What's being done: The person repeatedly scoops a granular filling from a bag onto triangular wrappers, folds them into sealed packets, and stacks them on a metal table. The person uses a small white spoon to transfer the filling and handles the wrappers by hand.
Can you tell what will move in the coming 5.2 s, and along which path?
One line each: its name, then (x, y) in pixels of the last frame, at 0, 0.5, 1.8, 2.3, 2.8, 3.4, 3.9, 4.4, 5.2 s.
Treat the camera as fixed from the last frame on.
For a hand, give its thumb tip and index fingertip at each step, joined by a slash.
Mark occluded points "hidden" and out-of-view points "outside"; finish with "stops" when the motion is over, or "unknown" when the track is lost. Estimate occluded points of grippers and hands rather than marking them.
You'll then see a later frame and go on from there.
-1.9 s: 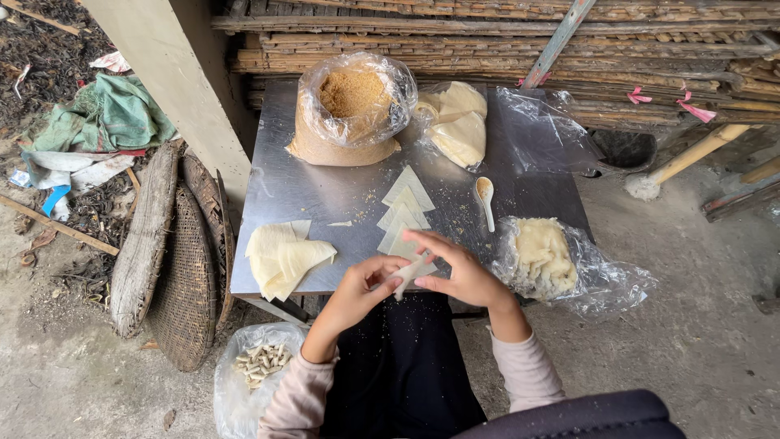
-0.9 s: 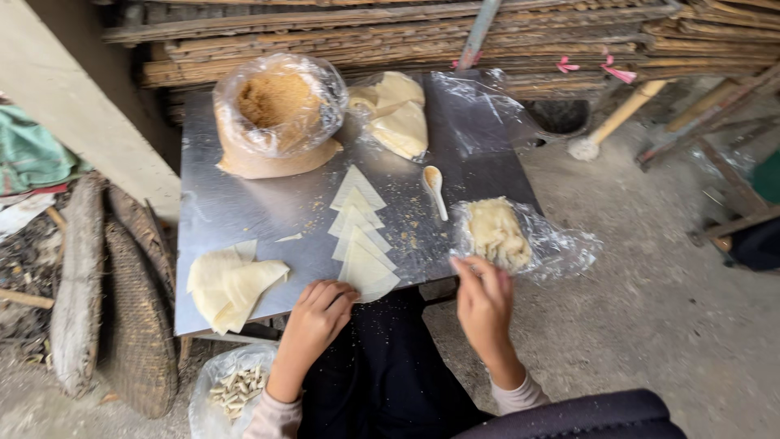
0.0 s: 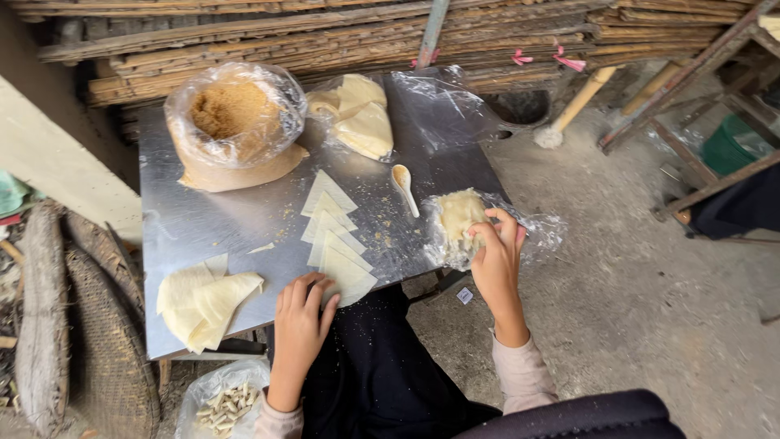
left hand: (338, 295)/(327, 277) (343, 290)/(305, 258) (344, 290)/(304, 258) (345, 290)/(304, 257) (344, 288)/(304, 257) (324, 276)/(304, 246) (326, 276)/(304, 246) (323, 270)/(300, 244) (322, 264)/(306, 239)
right hand: (481, 247)/(465, 237) (363, 268)/(334, 249) (349, 264)/(331, 248) (345, 265)/(334, 245) (355, 260)/(323, 239) (352, 247)/(322, 224) (353, 247)/(318, 225) (476, 267)/(464, 237) (484, 271)/(474, 254)

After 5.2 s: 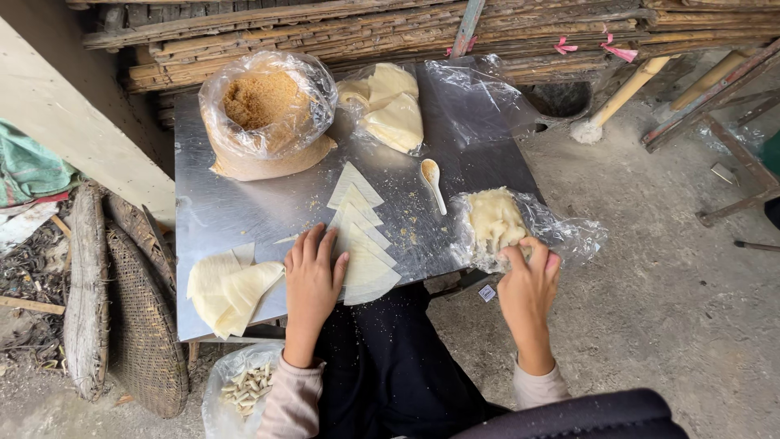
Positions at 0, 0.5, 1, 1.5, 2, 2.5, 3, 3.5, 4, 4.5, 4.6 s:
small white spoon: (433, 182) (433, 182) (433, 182) (433, 182) (433, 182) (419, 181) (367, 96) (259, 94) (328, 145) (375, 277) (374, 277)
left hand: (347, 254)/(332, 228) (347, 255)/(336, 225) (349, 255)/(336, 227) (348, 255)/(335, 229) (345, 255)/(334, 233) (352, 311)/(351, 292) (351, 307)/(348, 299) stops
right hand: (513, 270)/(502, 251) (384, 225)/(350, 212) (379, 229)/(341, 212) (375, 192)/(336, 175) (370, 152)/(342, 136) (424, 199)/(432, 189) (409, 92)/(398, 86) (282, 83)/(269, 79) (370, 135)/(359, 135) (409, 266)/(400, 264) (410, 269)/(402, 266)

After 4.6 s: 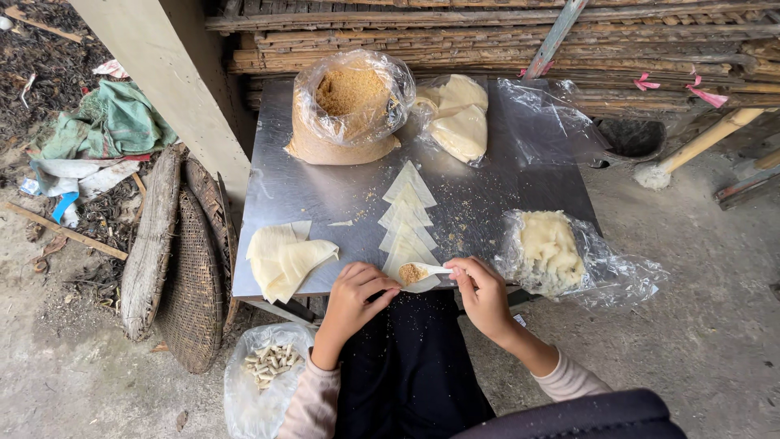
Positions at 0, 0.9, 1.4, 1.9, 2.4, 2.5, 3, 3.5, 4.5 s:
small white spoon: (423, 271) (463, 250) (459, 242) stops
triangular pastry wrapper: (409, 263) (414, 272) (412, 273) (409, 270) (405, 260) (405, 262) (403, 256) (401, 254) (399, 249)
left hand: (397, 294)/(394, 287) (405, 292)/(405, 274) (408, 298)/(407, 280) (407, 288)/(402, 281) (405, 271)/(401, 262) (403, 272)/(402, 262) (401, 268)/(399, 259) (400, 262)/(398, 252) (397, 260)/(394, 250)
right hand: (458, 269)/(450, 266) (489, 256)/(481, 251) (434, 290)/(439, 278) (414, 295)/(417, 273) (410, 260)/(412, 254) (410, 264)/(410, 257) (408, 266)/(406, 256) (407, 260)/(404, 250) (408, 251)/(402, 243)

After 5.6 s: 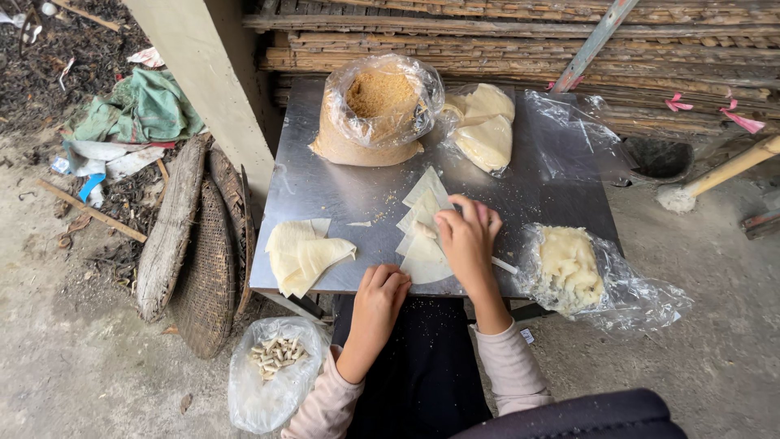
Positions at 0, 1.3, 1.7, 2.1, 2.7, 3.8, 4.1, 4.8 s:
small white spoon: (501, 263) (501, 263) (501, 263) (501, 263) (501, 263) (429, 270) (424, 276) (473, 245)
triangular pastry wrapper: (425, 230) (424, 230) (318, 286) (247, 359) hidden hidden hidden hidden
triangular pastry wrapper: (425, 262) (425, 262) (402, 249) (377, 252) (380, 272) (422, 284) (420, 272) (426, 274)
left hand: (408, 283)/(405, 277) (416, 232)/(416, 222) (309, 295)/(301, 281) (262, 350)/(247, 347) (323, 345)/(320, 345) (398, 295)/(396, 289) (399, 294)/(397, 287) (408, 300)/(412, 282)
right hand: (434, 223)/(437, 217) (454, 288)/(455, 272) (415, 266)/(418, 262) (427, 251)/(429, 248) (405, 290)/(408, 282) (452, 270)/(453, 269) (454, 291)/(442, 274) (456, 282)/(464, 271)

